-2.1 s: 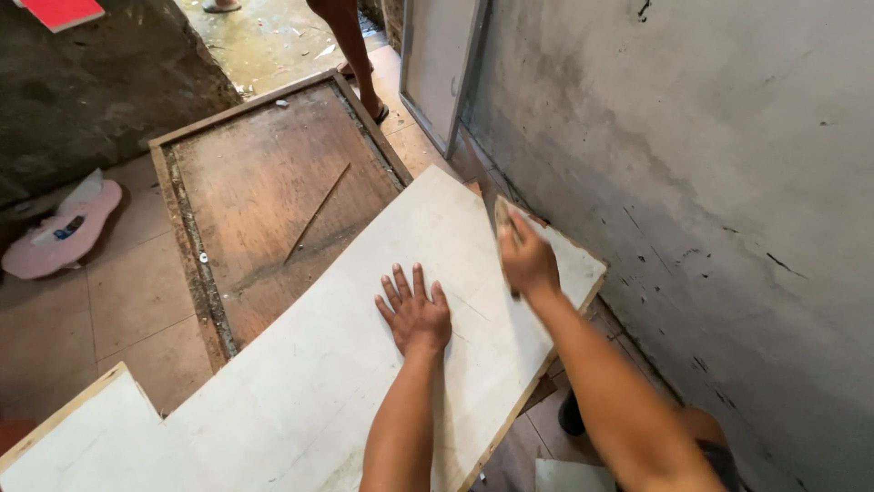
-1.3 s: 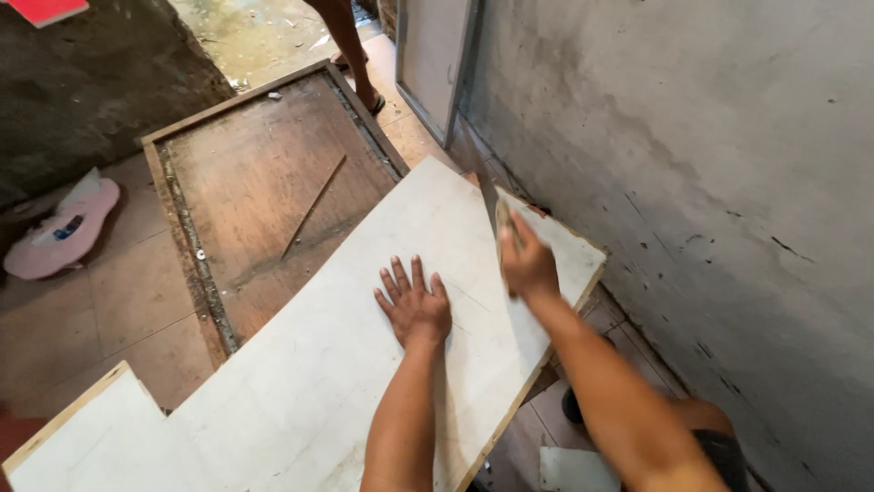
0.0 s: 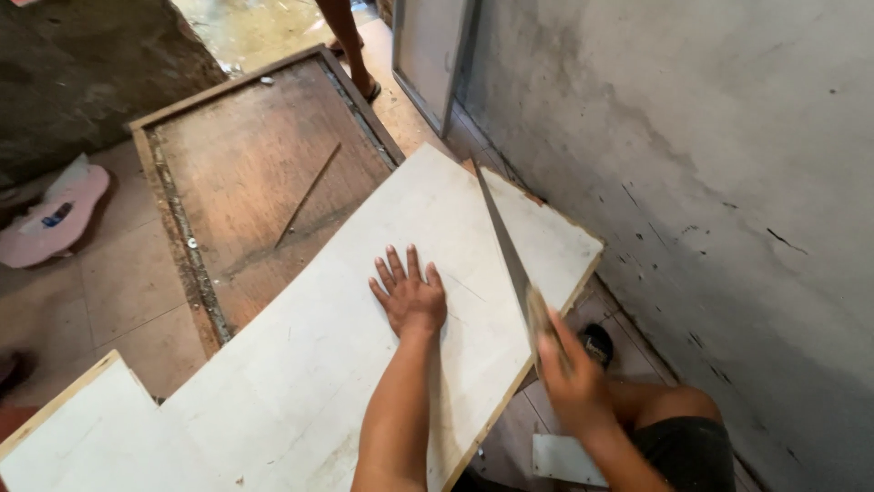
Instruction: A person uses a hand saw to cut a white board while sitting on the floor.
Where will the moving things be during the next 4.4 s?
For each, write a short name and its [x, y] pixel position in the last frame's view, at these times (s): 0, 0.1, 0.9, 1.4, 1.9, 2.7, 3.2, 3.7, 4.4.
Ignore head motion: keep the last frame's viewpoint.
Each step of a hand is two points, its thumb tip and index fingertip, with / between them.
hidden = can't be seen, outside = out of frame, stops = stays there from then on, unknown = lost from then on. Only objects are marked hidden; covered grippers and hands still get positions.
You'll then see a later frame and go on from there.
hand saw with wooden handle: [520, 280] [536, 324] [509, 245] [509, 248] [514, 259] [492, 183] [541, 334] [488, 186] [509, 254]
right hand: [545, 346]/[549, 314] [569, 421]/[572, 382] [534, 300]/[536, 272] [533, 300]/[534, 274] [537, 319]/[538, 290] [506, 216]/[509, 194] [579, 442]/[586, 403] [493, 211]/[503, 199] [536, 311]/[539, 285]

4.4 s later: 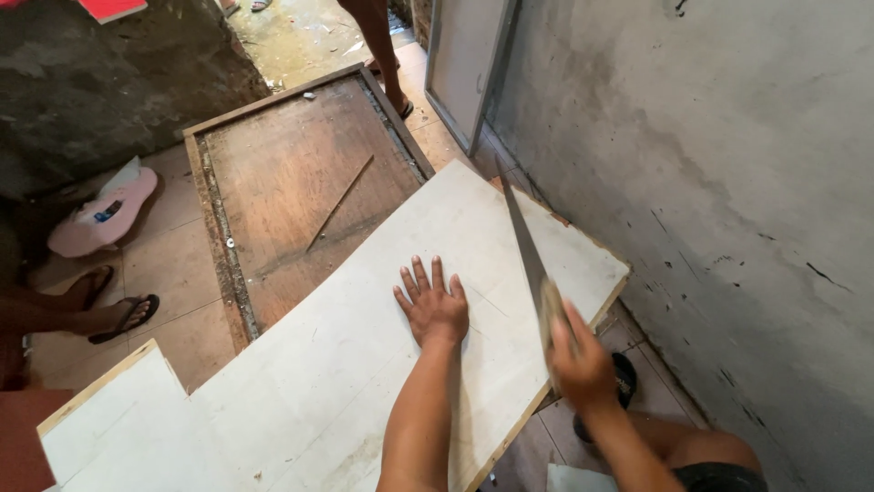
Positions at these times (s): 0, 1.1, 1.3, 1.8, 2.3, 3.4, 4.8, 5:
hand saw with wooden handle: [535, 269] [521, 227] [513, 198] [570, 360] [522, 199] [537, 246] [560, 327] [529, 232]
right hand: [561, 327]/[565, 301] [534, 273]/[544, 257] [520, 225]/[529, 209] [602, 461]/[610, 420] [526, 220]/[534, 202] [553, 285]/[559, 262] [586, 414]/[591, 379] [541, 266]/[549, 246]

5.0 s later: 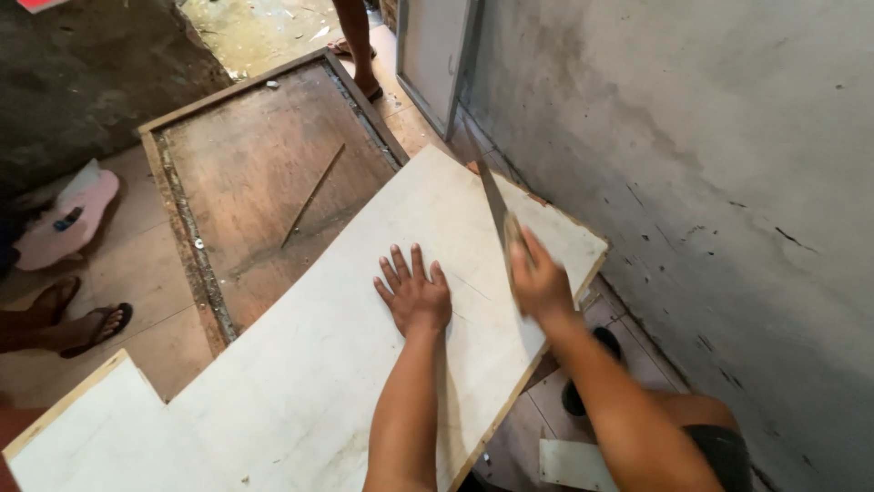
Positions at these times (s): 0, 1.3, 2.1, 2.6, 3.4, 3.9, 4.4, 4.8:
hand saw with wooden handle: [503, 219] [494, 184] [500, 212] [504, 225] [541, 307] [546, 315] [544, 321] [520, 254]
large white board: [348, 353] [348, 353] [366, 374] [369, 368] [364, 362] [360, 353] stops
left hand: [434, 266]/[410, 247] [436, 266]/[415, 252] [495, 433]/[500, 418] [487, 439]/[502, 432] [300, 314]/[278, 302] [311, 312]/[283, 303] [482, 264]/[463, 241] [481, 263]/[463, 247]
right hand: [516, 252]/[524, 231] [493, 202]/[504, 182] [496, 242]/[507, 218] [496, 257]/[510, 232] [562, 392]/[575, 353] [574, 407]/[578, 372] [580, 418]/[585, 377] [534, 304]/[539, 280]

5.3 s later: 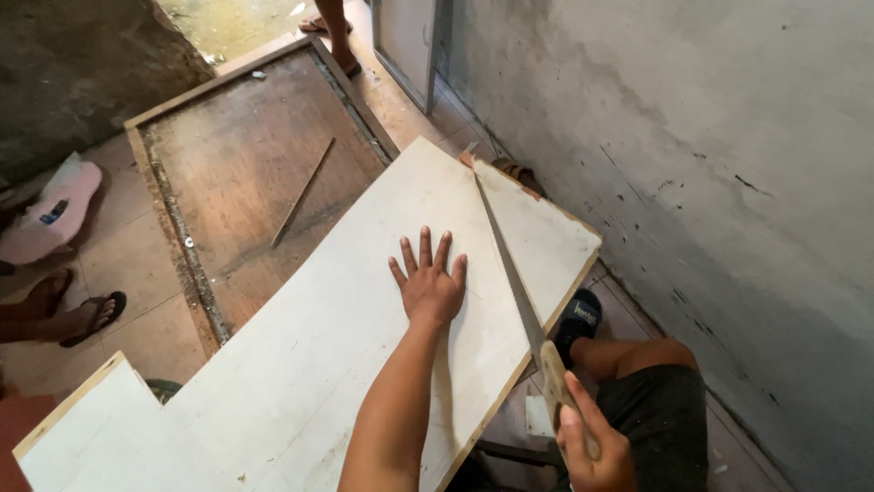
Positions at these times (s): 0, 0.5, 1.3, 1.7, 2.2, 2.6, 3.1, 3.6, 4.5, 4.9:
hand saw with wooden handle: [531, 321] [485, 185] [488, 197] [509, 262] [484, 192] [498, 242] [485, 198] [511, 273] [501, 225] [529, 305]
right hand: [563, 417]/[565, 378] [495, 204]/[499, 188] [503, 231]/[509, 209] [537, 330]/[538, 300] [500, 225]/[505, 208] [511, 302]/[514, 275] [506, 242]/[512, 223] [538, 350]/[541, 315] [527, 273]/[529, 250] [561, 388]/[566, 353]

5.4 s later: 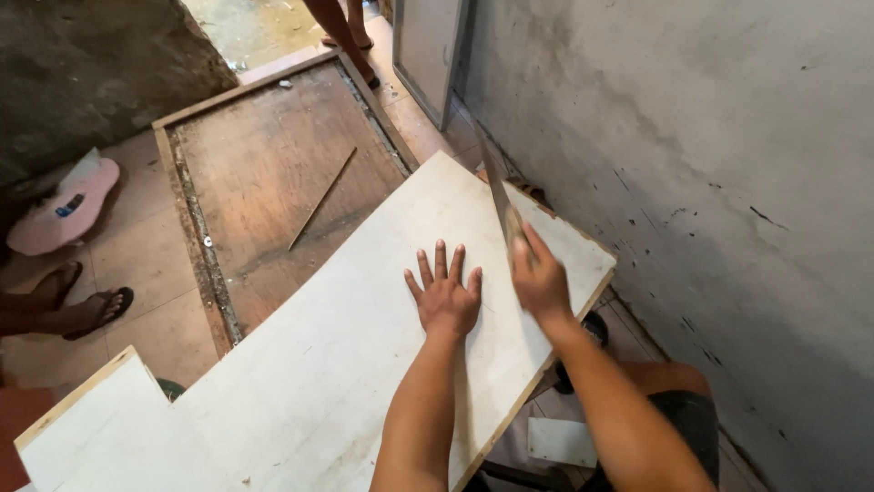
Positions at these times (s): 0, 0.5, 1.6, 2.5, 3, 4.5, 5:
hand saw with wooden handle: [503, 205] [532, 296] [505, 222] [521, 263] [525, 267] [505, 205] [541, 330]
right hand: [519, 244]/[524, 226] [554, 371]/[555, 336] [523, 270]/[528, 247] [548, 316]/[536, 291] [552, 337]/[555, 306] [520, 246]/[526, 225] [570, 425]/[577, 387]

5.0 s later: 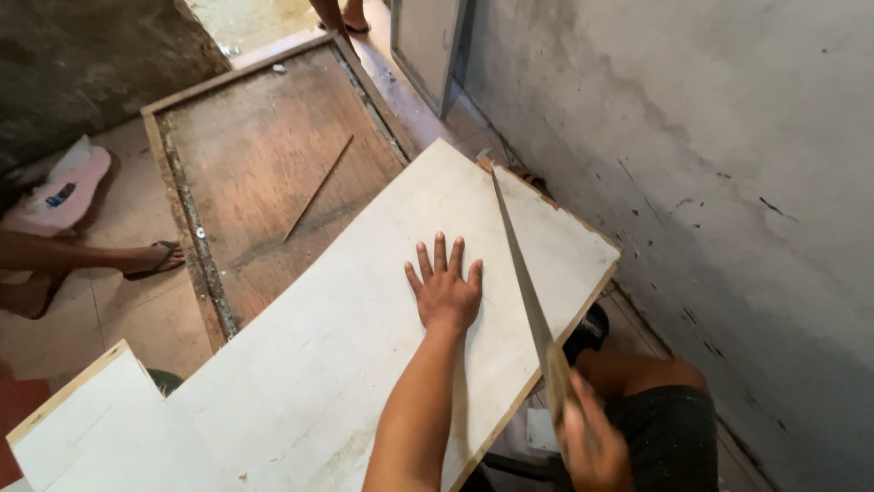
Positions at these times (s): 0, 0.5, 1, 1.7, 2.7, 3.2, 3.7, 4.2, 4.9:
hand saw with wooden handle: [539, 328] [505, 195] [538, 330] [498, 185] [500, 178] [544, 331] [507, 206] [538, 310] [540, 327]
right hand: [567, 424]/[575, 386] [523, 233]/[528, 219] [568, 434]/[576, 395] [503, 222]/[508, 201] [518, 220]/[522, 197] [578, 436]/[579, 398] [525, 245]/[528, 228] [567, 400]/[567, 360] [580, 427]/[584, 395]

